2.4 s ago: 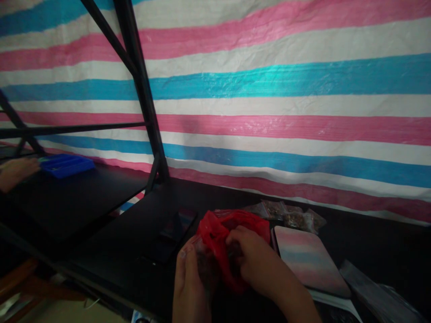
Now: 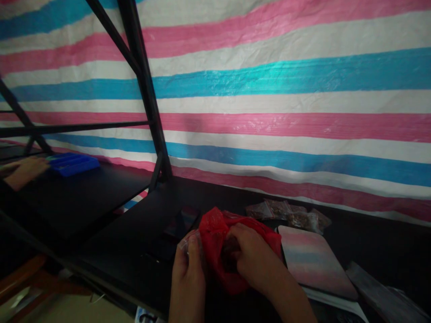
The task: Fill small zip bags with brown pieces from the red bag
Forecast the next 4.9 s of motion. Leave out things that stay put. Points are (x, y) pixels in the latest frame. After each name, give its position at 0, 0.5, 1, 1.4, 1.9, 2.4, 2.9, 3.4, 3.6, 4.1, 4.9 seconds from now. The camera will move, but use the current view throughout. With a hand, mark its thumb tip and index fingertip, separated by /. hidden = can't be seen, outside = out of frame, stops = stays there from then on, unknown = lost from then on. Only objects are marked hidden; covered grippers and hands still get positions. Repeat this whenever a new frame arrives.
small clear zip bag: (188, 245) (200, 245) (213, 245) (222, 245) (221, 245) (210, 253) (186, 244) (186, 243) (193, 235) (192, 242) (224, 245)
small clear plastic cup: (231, 251) (233, 245) (234, 238) (249, 224) (230, 231) (240, 236) (229, 238) (236, 233) (234, 232) (239, 229) (253, 222)
right hand: (240, 257)/(223, 245) (238, 254)/(218, 242) (241, 247)/(230, 234) (253, 231)/(242, 218) (244, 236)/(214, 215) (246, 244)/(231, 236) (245, 255)/(223, 244) (245, 245)/(230, 230) (241, 244)/(223, 227) (239, 244)/(224, 227) (256, 225)/(244, 211)

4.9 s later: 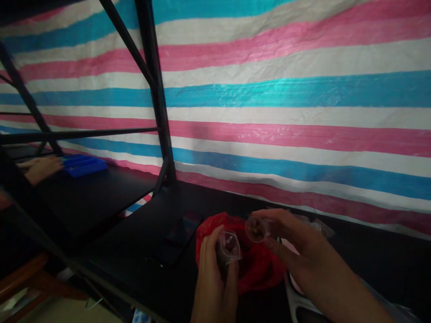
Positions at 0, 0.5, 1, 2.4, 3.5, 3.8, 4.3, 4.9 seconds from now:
small clear zip bag: (228, 251) (229, 251) (218, 244) (222, 240) (219, 240) (221, 242) stops
small clear plastic cup: (258, 229) (237, 233) hidden (244, 243) (237, 230) (232, 236) (235, 234) (239, 233)
left hand: (231, 252)/(225, 229) (235, 252)/(225, 227) (219, 246)/(200, 219) (219, 245)/(225, 221) (224, 235)/(220, 219) stops
right hand: (261, 232)/(249, 218) (259, 240)/(224, 219) (240, 244)/(235, 243) (257, 246)/(242, 235) (243, 239)/(229, 219) (242, 240)/(217, 229) (242, 241)/(224, 226) (246, 242)/(234, 223)

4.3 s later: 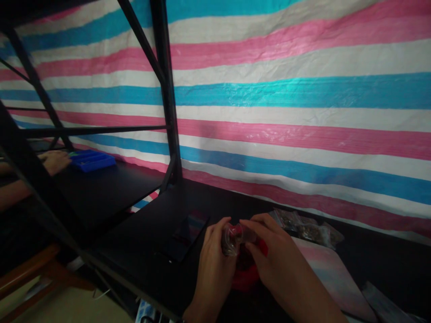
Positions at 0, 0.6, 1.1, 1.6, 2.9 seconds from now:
small clear zip bag: (229, 241) (231, 242) (221, 240) (256, 247) (254, 259)
left hand: (232, 236)/(229, 219) (232, 237)/(229, 221) (225, 233)/(216, 226) (250, 249)/(241, 227) (241, 255)/(245, 251)
right hand: (251, 241)/(233, 225) (255, 242)/(243, 222) (237, 250)/(232, 248) (273, 237)/(258, 240) (254, 232)/(245, 233)

